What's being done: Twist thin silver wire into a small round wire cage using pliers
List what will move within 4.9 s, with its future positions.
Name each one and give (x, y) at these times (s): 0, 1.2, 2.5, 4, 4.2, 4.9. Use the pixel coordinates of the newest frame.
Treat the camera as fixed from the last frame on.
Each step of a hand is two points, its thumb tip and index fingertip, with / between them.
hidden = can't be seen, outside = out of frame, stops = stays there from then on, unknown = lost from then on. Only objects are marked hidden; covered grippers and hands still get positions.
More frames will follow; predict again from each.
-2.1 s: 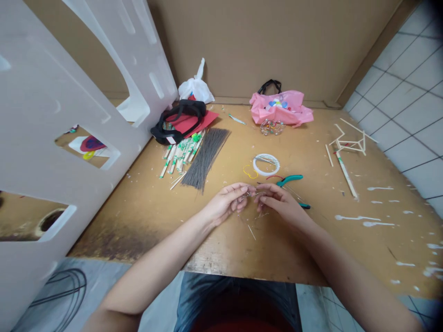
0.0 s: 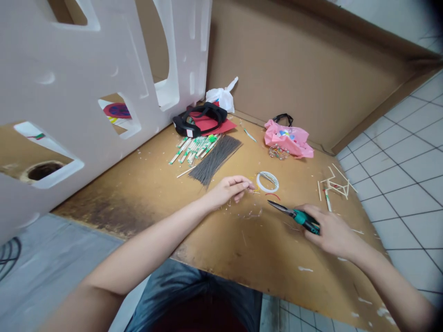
green-handled needle-nose pliers: (299, 217) (283, 226) (282, 230) (273, 217) (271, 215) (271, 213)
round silver wire cage: (244, 201) (241, 216) (241, 218) (245, 211) (242, 209) (251, 210)
right hand: (308, 227)/(297, 216) (292, 238)/(280, 231) (286, 241)/(279, 237) (277, 224)/(275, 212) (272, 221)/(273, 209) (270, 219)/(272, 210)

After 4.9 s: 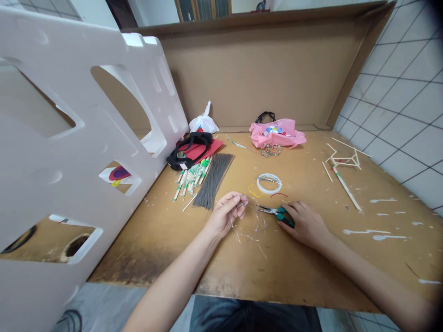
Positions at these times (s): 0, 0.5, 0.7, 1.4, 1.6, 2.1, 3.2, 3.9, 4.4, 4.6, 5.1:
green-handled needle-nose pliers: (280, 214) (287, 219) (288, 219) (285, 222) (284, 223) (282, 210) (284, 205) stops
round silver wire cage: (249, 221) (249, 223) (249, 224) (250, 226) (249, 224) (244, 210) (260, 227) (259, 217) (261, 221) (261, 221) (266, 222)
left hand: (241, 198)/(244, 201) (245, 198)/(248, 202) (246, 199)/(250, 203) (247, 201)/(251, 205) (246, 201)/(251, 204) (236, 192)/(240, 192) (255, 206)/(252, 200) (246, 199)/(247, 199) (253, 204)/(253, 203) (251, 203)/(251, 201) (252, 207)/(252, 191)
right hand: (282, 221)/(281, 210) (286, 226)/(282, 214) (287, 227)/(282, 214) (285, 230)/(278, 222) (284, 230)/(280, 228) (283, 217)/(283, 209) (270, 213)/(267, 216) (273, 214)/(274, 192) (255, 236)/(264, 196) (255, 240)/(264, 197) (257, 234)/(267, 194)

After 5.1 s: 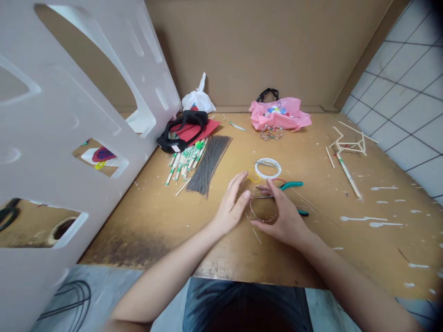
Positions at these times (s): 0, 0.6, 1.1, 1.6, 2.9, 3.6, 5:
round silver wire cage: (263, 208) (267, 210) (265, 209) (261, 213) (263, 201) (257, 202) (255, 198)
left hand: (249, 193)/(249, 175) (271, 249)/(261, 178) (271, 228)/(254, 176) (271, 231)/(250, 177) (261, 213)/(270, 198) (250, 192)/(256, 192) (246, 185)/(250, 188)
right hand: (253, 220)/(266, 179) (256, 226)/(269, 187) (256, 225)/(273, 183) (253, 238)/(270, 186) (265, 205)/(259, 186) (267, 195)/(262, 197) (267, 210)/(257, 210)

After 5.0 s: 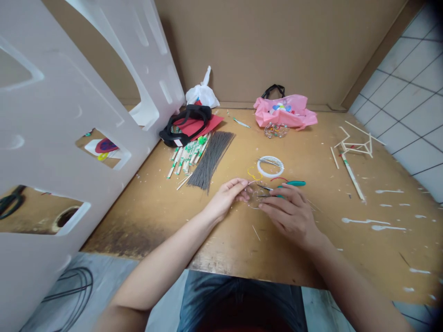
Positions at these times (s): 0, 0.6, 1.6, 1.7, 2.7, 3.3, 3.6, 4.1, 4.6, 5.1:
round silver wire cage: (256, 196) (254, 195) (236, 227) (236, 227) (263, 205) (261, 199) stops
left hand: (248, 182)/(251, 185) (250, 184)/(250, 186) (247, 186)/(249, 184) (245, 184)/(247, 182) (242, 180)/(245, 179) (251, 192)/(252, 194) (252, 195)/(254, 197) (254, 200)/(258, 200) (254, 201)/(258, 201) (253, 197)/(257, 197)
right hand: (268, 209)/(258, 208) (272, 204)/(265, 194) (251, 220)/(249, 215) (246, 226)/(243, 219) (265, 201)/(260, 193) (275, 190)/(272, 182) (265, 198)/(264, 197) stops

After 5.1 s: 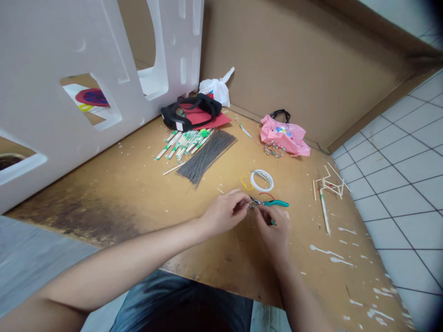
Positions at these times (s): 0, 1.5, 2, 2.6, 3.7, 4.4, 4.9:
left hand: (246, 206)/(249, 207) (249, 210)/(252, 211) (251, 212)/(255, 212) (250, 211)/(255, 213) (251, 213)/(256, 216) (251, 202)/(251, 205) (251, 202)/(252, 204)
right hand: (256, 209)/(255, 211) (256, 207)/(256, 206) (257, 207)/(255, 205) (257, 208)/(255, 204) (257, 209)/(252, 208) (270, 208)/(269, 215) (261, 211)/(259, 206)

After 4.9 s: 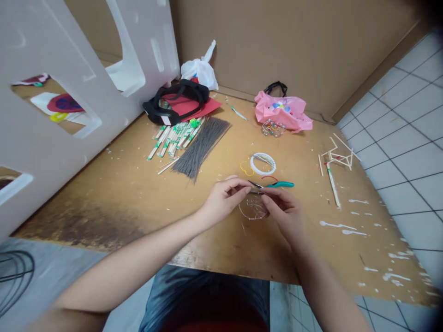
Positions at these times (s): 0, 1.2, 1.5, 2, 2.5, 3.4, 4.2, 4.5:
left hand: (251, 189)/(252, 190) (251, 193)/(247, 195) (252, 192)/(251, 193) (253, 198)/(258, 195) (256, 201)/(261, 199) (250, 197)/(253, 199) stops
right hand: (263, 197)/(260, 191) (258, 199)/(255, 198) (261, 200)/(256, 199) (263, 202)/(257, 202) (263, 202)/(258, 206) (258, 201)/(253, 198) stops

